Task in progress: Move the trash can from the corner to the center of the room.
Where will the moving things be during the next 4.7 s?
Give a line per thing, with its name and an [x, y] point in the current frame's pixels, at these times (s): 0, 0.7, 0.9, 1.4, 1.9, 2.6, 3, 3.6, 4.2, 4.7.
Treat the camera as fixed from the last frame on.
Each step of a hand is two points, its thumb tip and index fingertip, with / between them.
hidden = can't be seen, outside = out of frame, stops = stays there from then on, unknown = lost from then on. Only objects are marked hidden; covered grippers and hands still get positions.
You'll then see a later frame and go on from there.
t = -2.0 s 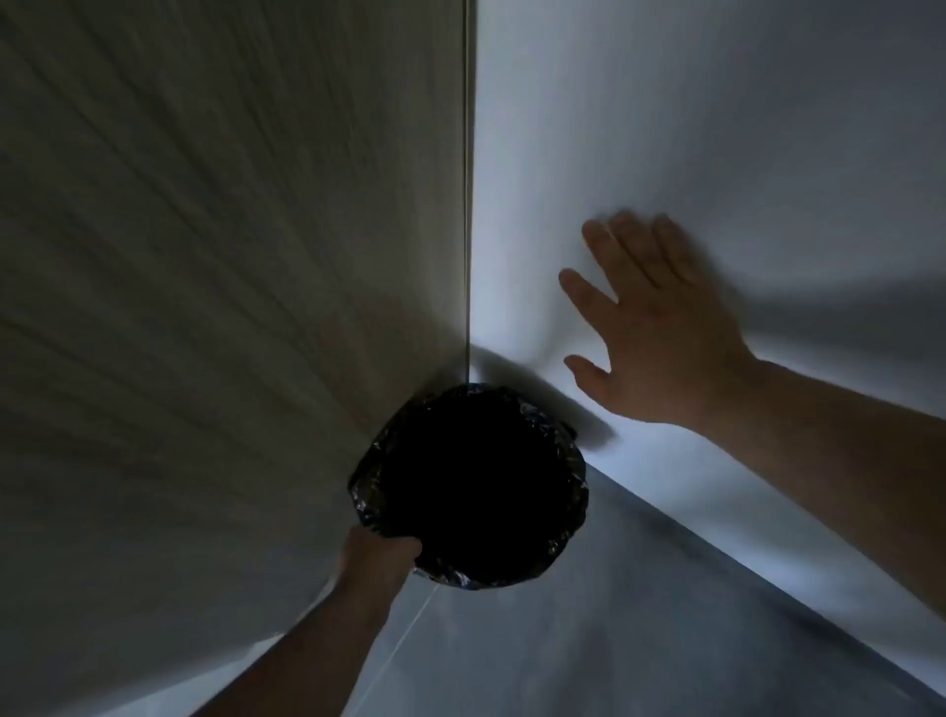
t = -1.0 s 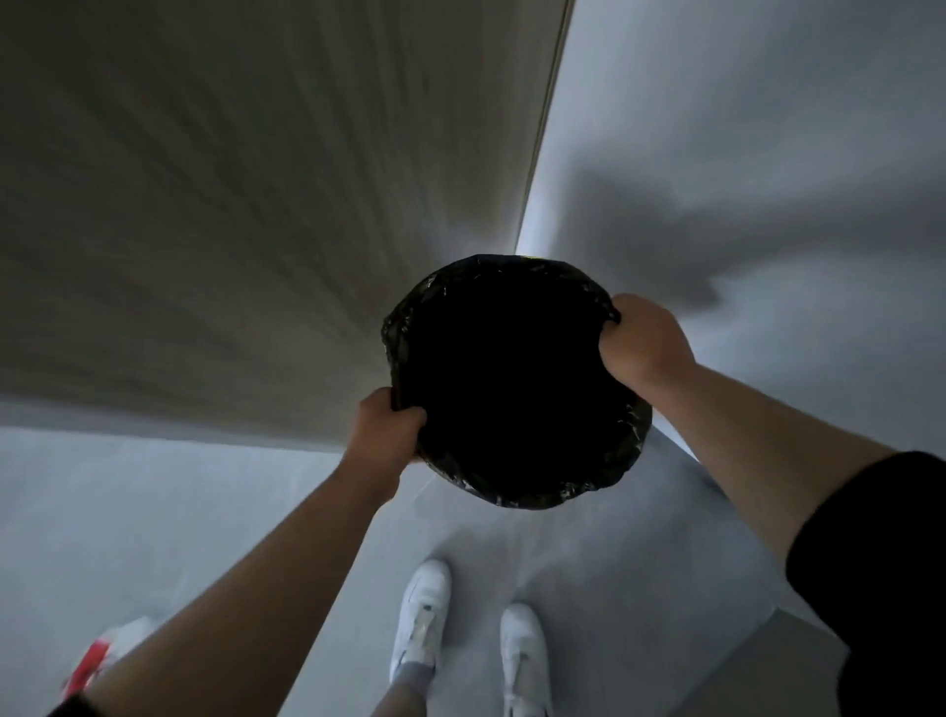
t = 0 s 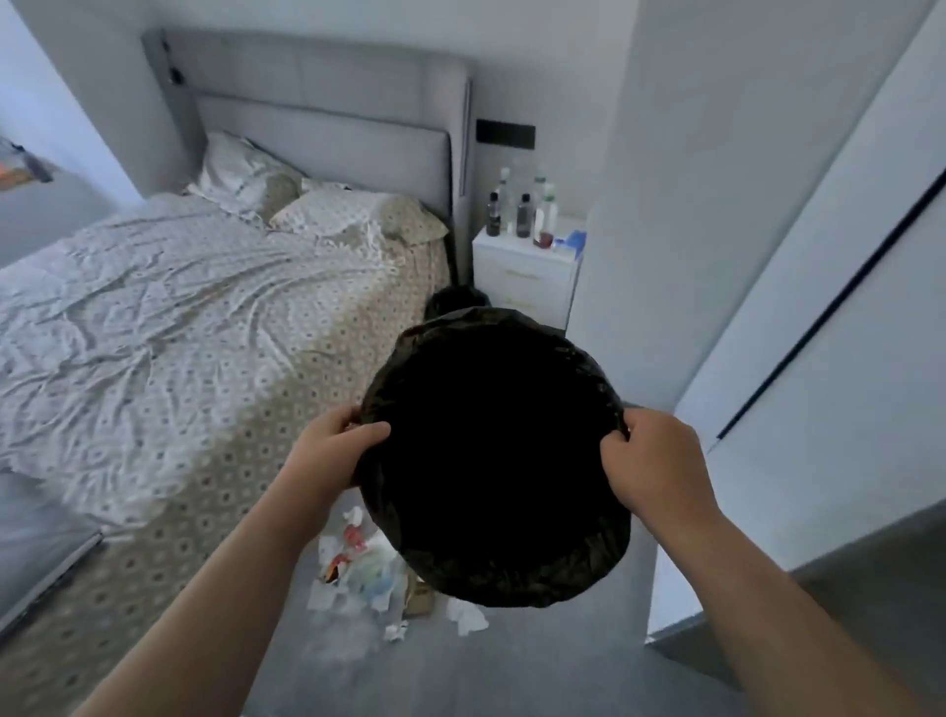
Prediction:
trash can with black liner: [495, 457] [345, 319] [313, 288] [278, 266] [308, 316] [417, 445] [440, 481] [531, 566] [531, 592] [514, 578]
left hand: [387, 430]/[392, 425] [261, 305]/[265, 304] [219, 270]/[227, 268] [197, 249]/[213, 249] [263, 295]/[273, 298] [385, 420]/[389, 423] [414, 454]/[420, 453] [503, 527]/[503, 534] [508, 548]/[508, 554] [502, 547]/[504, 517]
right hand: [628, 439]/[637, 452] [441, 293]/[445, 289] [405, 260]/[411, 254] [359, 245]/[357, 236] [368, 320]/[359, 316] [461, 459]/[462, 464] [480, 503]/[481, 512] [577, 597]/[569, 607] [576, 631]/[563, 637] [544, 601]/[568, 600]

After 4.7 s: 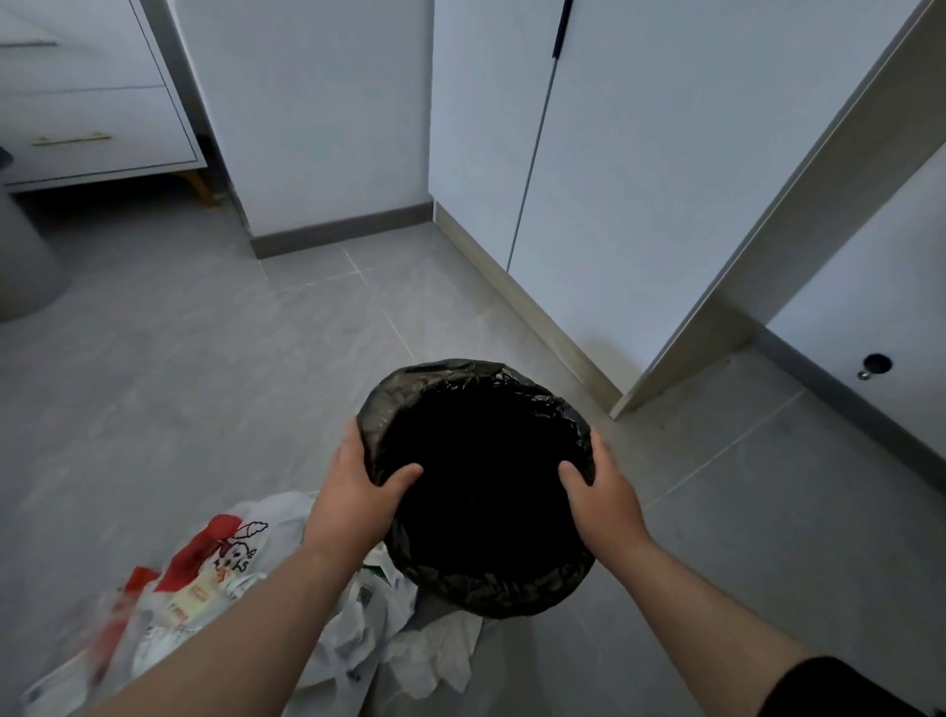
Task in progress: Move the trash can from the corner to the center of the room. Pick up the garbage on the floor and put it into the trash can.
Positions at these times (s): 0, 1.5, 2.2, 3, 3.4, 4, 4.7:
white bag with handles and green print: [362, 618] [304, 673] [224, 665] [364, 398] [575, 366] [557, 376] [465, 545]
clear plastic bag: hidden outside outside [93, 459] [491, 459] [494, 496] hidden
left hand: [416, 460]/[367, 416] outside outside [175, 510]/[80, 413] [511, 436]/[457, 397] [444, 548]/[395, 426] [447, 547]/[383, 420]
right hand: [563, 459]/[582, 420] [357, 585]/[368, 556] [298, 562]/[305, 550] [462, 284]/[465, 241] [709, 282]/[716, 256] [676, 307]/[684, 280] [453, 511]/[447, 478]

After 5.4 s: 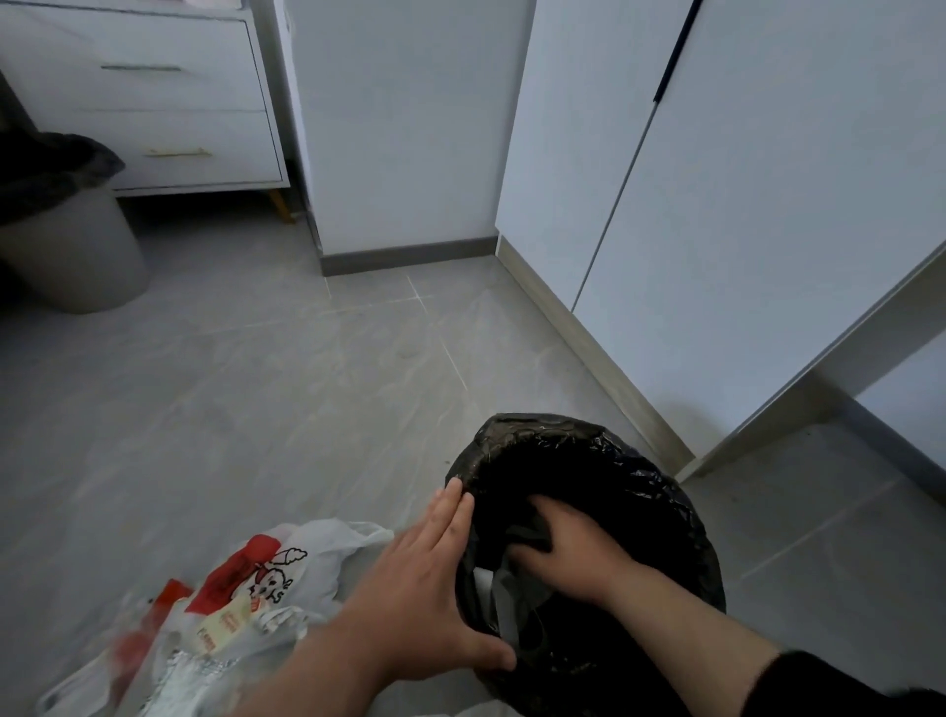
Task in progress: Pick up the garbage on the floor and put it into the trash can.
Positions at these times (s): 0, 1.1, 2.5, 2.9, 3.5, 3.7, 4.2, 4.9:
white plastic bag with red cartoon print: [273, 577] [267, 577] [210, 545] [300, 450] [738, 366] [694, 412] [533, 551] [543, 561]
clear plastic wrapper with white label: [81, 683] [63, 707] [8, 614] [58, 510] [569, 528] [565, 555] hidden hidden
left hand: [514, 654]/[473, 476] outside outside outside [535, 531]/[568, 542] [566, 541]/[528, 498] [535, 676]/[467, 506] outside/[304, 687]
right hand: [508, 552]/[515, 499] [269, 708]/[303, 651] [231, 560]/[228, 547] [309, 466]/[315, 446] [773, 361]/[774, 346] [717, 412]/[720, 390] [527, 598]/[520, 566] [428, 563]/[418, 540]

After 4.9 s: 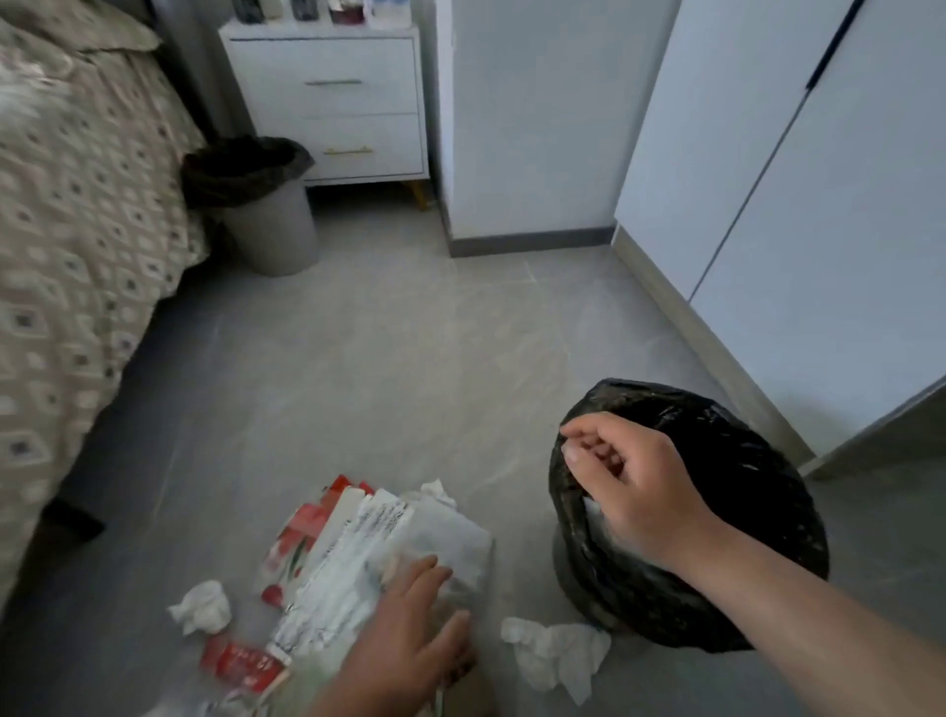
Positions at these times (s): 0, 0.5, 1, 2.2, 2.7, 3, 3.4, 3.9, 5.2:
silver foil insulated bag: [343, 577] [357, 559] [361, 565] [321, 530] [388, 403] [568, 355] [656, 455] [659, 479] [635, 458]
translucent plastic pouch: [443, 547] [423, 544] [427, 555] [456, 510] [594, 413] [791, 355] [881, 382] [848, 400] [610, 511]
left hand: [480, 622]/[451, 546] [328, 604]/[311, 591] [326, 588]/[315, 590] [239, 560]/[258, 530] [307, 429]/[327, 448] [518, 359]/[548, 364] [632, 469]/[639, 477] [636, 490]/[571, 420] [631, 566]/[577, 450]
right hand: [567, 451]/[557, 440] [430, 544]/[443, 527] [449, 552]/[452, 545] [462, 495]/[457, 492] [593, 400]/[591, 388] [802, 344]/[801, 335] [896, 374]/[900, 367] [855, 392]/[857, 391] [594, 531]/[594, 510]

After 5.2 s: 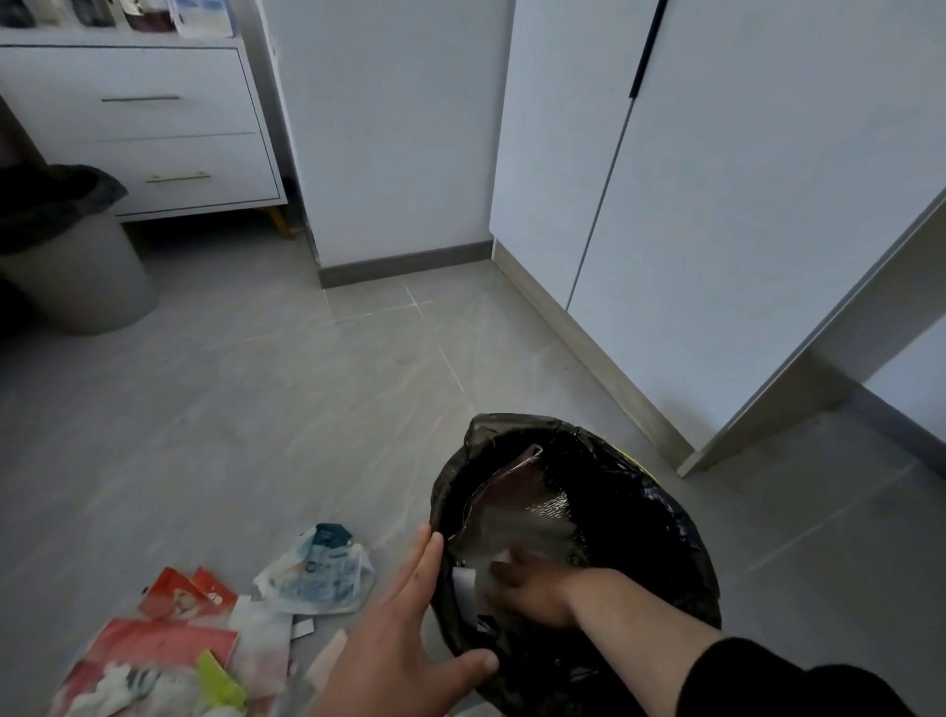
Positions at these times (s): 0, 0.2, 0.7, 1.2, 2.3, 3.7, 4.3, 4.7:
green and blue wipes packet: hidden hidden hidden outside outside [575, 549] stops
crumpled white tissue: outside outside outside outside [254, 637] [525, 559] [532, 603] [532, 603]
left hand: [506, 664]/[436, 519] [500, 647]/[433, 511] outside outside outside outside/[484, 535] outside/[365, 616] outside
right hand: [484, 594]/[488, 562] [504, 554]/[496, 510] [270, 650]/[266, 638] outside [275, 624]/[268, 626] [534, 599]/[527, 525] [443, 530]/[451, 537] outside

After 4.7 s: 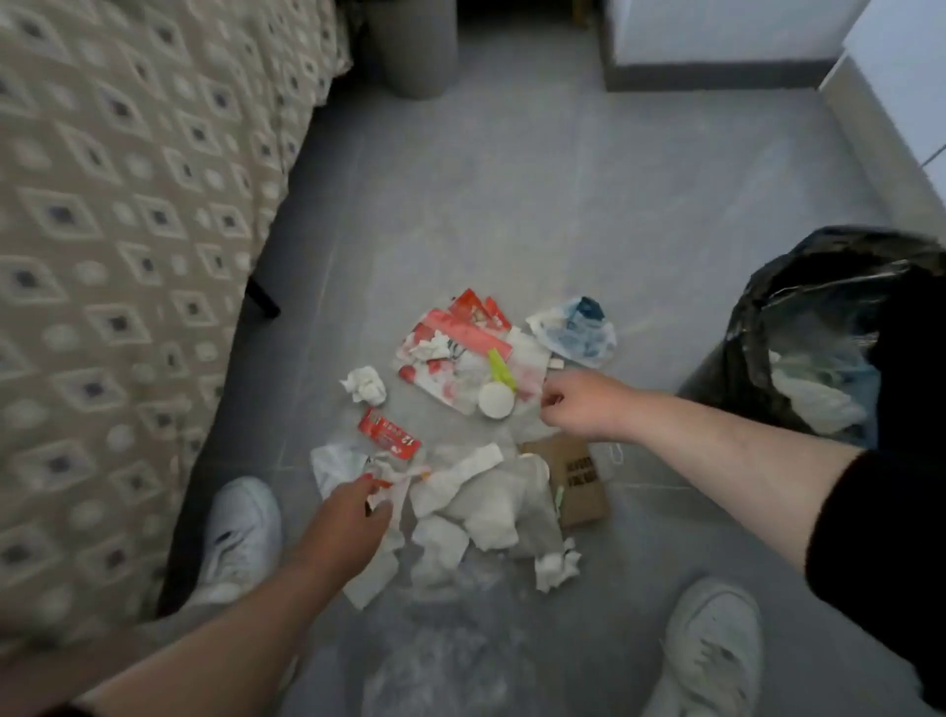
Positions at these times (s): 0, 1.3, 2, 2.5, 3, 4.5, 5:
orange-black wrapper with white scraps: [362, 480] [360, 470] [372, 400] [538, 272] outside hidden hidden
translucent plastic pouch: [517, 503] [525, 470] [579, 413] [749, 283] outside [838, 367] [838, 367]
left hand: [387, 508]/[385, 509] [362, 466]/[355, 503] [367, 419]/[358, 415] [507, 301]/[505, 298] [922, 287]/[893, 279] [796, 411]/[758, 321] [446, 465]/[424, 429]
right hand: [546, 412]/[549, 423] [520, 459]/[523, 452] [573, 396]/[571, 393] [744, 250]/[742, 255] outside [817, 331]/[811, 313] [577, 337]/[575, 330]

